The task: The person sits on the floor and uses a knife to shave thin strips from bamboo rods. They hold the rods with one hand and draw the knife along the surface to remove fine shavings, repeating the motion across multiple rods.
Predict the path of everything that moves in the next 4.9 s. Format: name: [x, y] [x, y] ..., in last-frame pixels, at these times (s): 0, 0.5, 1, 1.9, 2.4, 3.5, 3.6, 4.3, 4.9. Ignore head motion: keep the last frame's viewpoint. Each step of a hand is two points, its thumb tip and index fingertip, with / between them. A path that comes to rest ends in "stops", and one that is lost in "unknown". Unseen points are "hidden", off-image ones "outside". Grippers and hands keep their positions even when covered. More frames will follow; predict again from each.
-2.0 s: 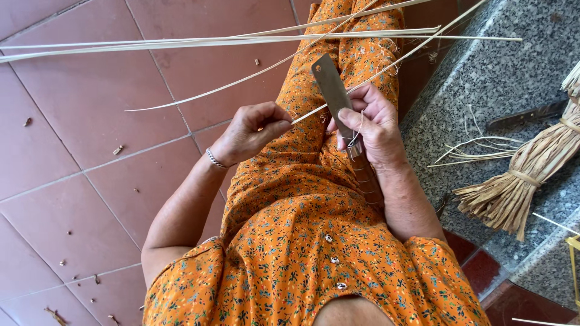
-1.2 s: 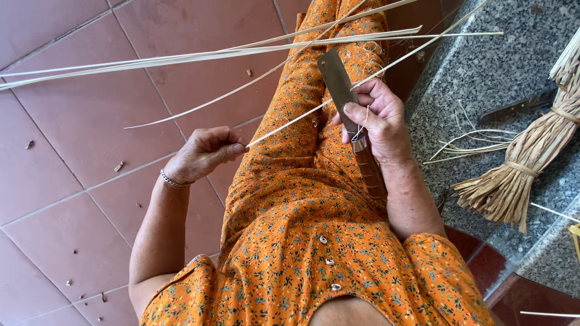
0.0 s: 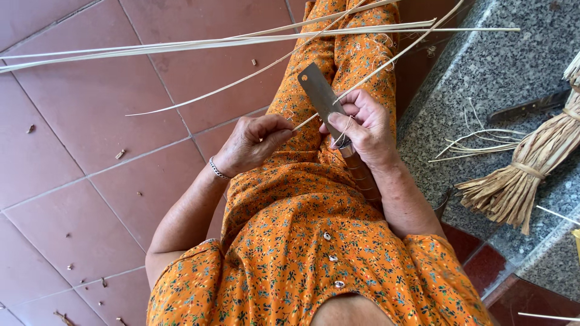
wooden-handled cleaver knife: [343, 141] [328, 156] [347, 142] [344, 142] [331, 159] [332, 156] [332, 155] [347, 144] [357, 135]
thin bamboo strip: [344, 95] [337, 98] [345, 95] [347, 91] [338, 85] [336, 100] [335, 100] [349, 98] [329, 109]
left hand: [290, 136]/[289, 133] [281, 134]/[283, 132] [283, 137]/[284, 133] [304, 115]/[309, 113] [303, 119]/[305, 112] [297, 132]/[300, 128] [298, 133]/[302, 127] [286, 144]/[288, 142] [256, 155]/[259, 152]
right hand: [336, 113]/[339, 102] [318, 128]/[318, 111] [339, 114]/[341, 101] [338, 115]/[339, 103] [324, 136]/[334, 94] [319, 131]/[316, 118] [320, 131]/[318, 118] [339, 118]/[341, 108] [351, 108]/[356, 98]

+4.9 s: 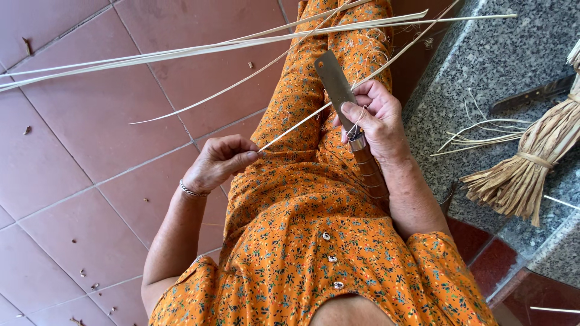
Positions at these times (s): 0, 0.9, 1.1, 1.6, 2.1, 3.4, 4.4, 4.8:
wooden-handled cleaver knife: [354, 132] [368, 122] [373, 116] [366, 126] [341, 143] [421, 103] [358, 139] [411, 123]
thin bamboo strip: [324, 107] [306, 111] [304, 110] [296, 120] [281, 127] [287, 118] [307, 104] [319, 109]
left hand: [254, 157]/[257, 154] [226, 156]/[229, 155] [220, 155]/[222, 156] [223, 151]/[225, 138] [312, 116]/[307, 111] [234, 142]/[235, 141] [315, 104]/[311, 100] [283, 119]/[284, 117]
right hand: [346, 105]/[352, 94] [364, 91]/[369, 83] [369, 86]/[375, 79] [360, 95]/[365, 89] [330, 115]/[332, 107] [425, 69]/[431, 63] [353, 109]/[348, 84] [422, 88]/[420, 61]

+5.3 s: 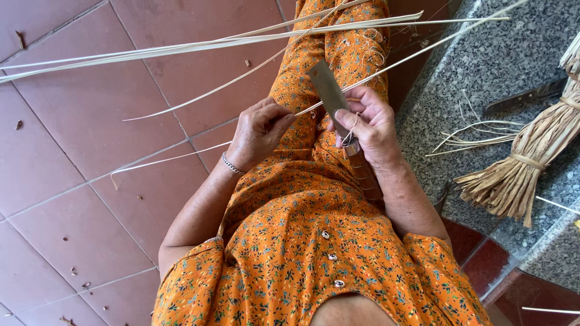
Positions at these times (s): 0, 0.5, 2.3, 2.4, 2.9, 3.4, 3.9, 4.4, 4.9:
wooden-handled cleaver knife: [348, 139] [381, 125] [350, 137] [348, 137] [349, 139] [349, 131] [330, 132] [325, 152] [329, 154]
thin bamboo strip: [304, 111] [295, 119] hidden outside outside outside hidden hidden hidden
thin bamboo strip: [306, 32] [306, 32] [306, 32] [306, 32] [306, 32] [295, 44] [322, 70] [339, 93] [343, 91]
left hand: [293, 119]/[289, 116] [273, 130]/[270, 127] outside outside outside [267, 70]/[264, 66] [283, 107]/[289, 104] [287, 126]/[291, 124] [282, 135]/[285, 134]
right hand: [341, 111]/[342, 97] [375, 95]/[378, 81] [343, 105]/[334, 89] [341, 105]/[333, 90] [340, 108]/[331, 91] [341, 100]/[329, 88] [318, 106]/[312, 82] [312, 129]/[308, 109] [317, 130]/[316, 110]

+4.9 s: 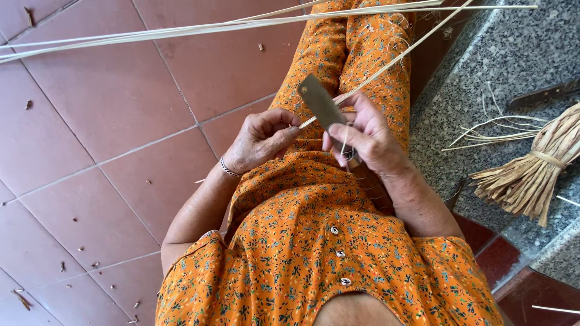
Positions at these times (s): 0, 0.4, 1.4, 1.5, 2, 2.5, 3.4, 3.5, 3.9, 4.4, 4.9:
wooden-handled cleaver knife: [347, 152] [372, 133] [345, 143] [350, 143] [355, 139] [354, 137] [366, 134] [348, 145] [354, 138] [353, 136] [367, 134]
thin bamboo strip: [362, 85] [348, 100] [363, 79] [366, 81] [367, 75] [364, 83] [381, 61] [380, 69] [375, 76] stops
left hand: [296, 130]/[299, 128] [272, 145]/[274, 147] [314, 117]/[311, 114] [311, 120]/[312, 118] [299, 128]/[301, 128] [293, 134]/[295, 135] [317, 112]/[315, 108] [320, 111]/[323, 105] [314, 119]/[318, 116] [310, 122]/[313, 122] [306, 118]/[311, 112]
right hand: [336, 127]/[335, 105] [363, 105]/[366, 86] [332, 118]/[334, 101] [338, 116]/[341, 99] [341, 116]/[344, 96] [343, 110]/[344, 96] [355, 108]/[358, 83] [339, 121]/[339, 96] [344, 113]/[345, 95] [343, 110]/[346, 98] [361, 106]/[362, 84]

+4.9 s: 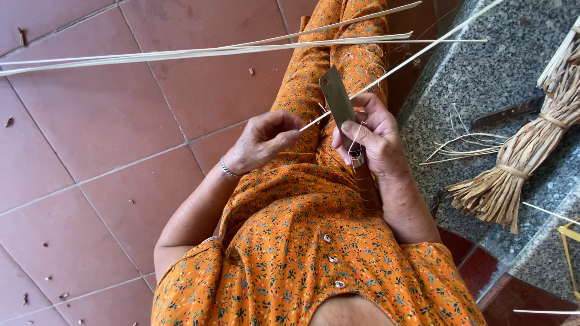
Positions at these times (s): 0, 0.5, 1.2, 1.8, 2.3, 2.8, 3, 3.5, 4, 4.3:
wooden-handled cleaver knife: [353, 148] [352, 148] [340, 151] [368, 150] [335, 159] [342, 154] [352, 150] [344, 155] [373, 142] [358, 146]
thin bamboo strip: [357, 94] [356, 89] [348, 91] [342, 96] [343, 100] [346, 106] [352, 104] [347, 108] [338, 117] [331, 117]
left hand: [298, 133]/[302, 128] [316, 108]/[318, 103] [312, 124]/[311, 119] [307, 123]/[310, 121] [307, 129]/[314, 122] [304, 139]/[306, 138] [296, 144]/[298, 144] [289, 144]/[292, 143] [268, 155]/[270, 154] [280, 146]/[282, 144]
right hand: [348, 122]/[348, 103] [347, 122]/[345, 102] [326, 135]/[331, 99] [363, 120]/[366, 88] [322, 136]/[319, 116] [333, 128]/[335, 119] [344, 121]/[347, 112] [334, 127]/[336, 117] [368, 111]/[374, 102] [351, 117]/[359, 108]

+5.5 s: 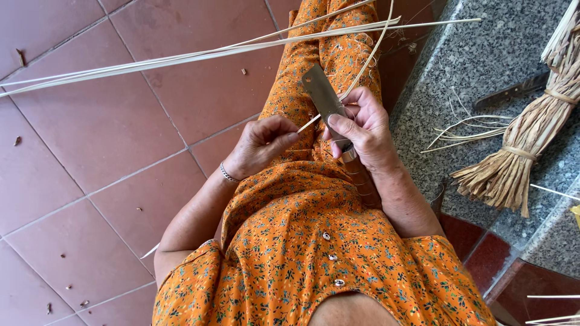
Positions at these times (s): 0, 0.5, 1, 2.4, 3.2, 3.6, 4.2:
wooden-handled cleaver knife: [344, 145] [345, 143] [333, 149] [342, 150] [393, 123] [365, 148] [383, 131]
thin bamboo strip: [308, 124] [298, 130] [291, 133] [267, 139] [266, 146] [294, 113] [307, 111]
left hand: [297, 138]/[297, 136] [280, 145]/[283, 141] [284, 140]/[288, 135] [305, 132]/[301, 128] [262, 155]/[261, 153] [293, 120]/[296, 119] [289, 126]/[294, 122]
right hand: [331, 118]/[338, 104] [333, 115]/[340, 102] [318, 123]/[322, 110] [333, 119]/[339, 106] [398, 88]/[409, 80] [362, 117]/[366, 89] [380, 98]/[385, 72]

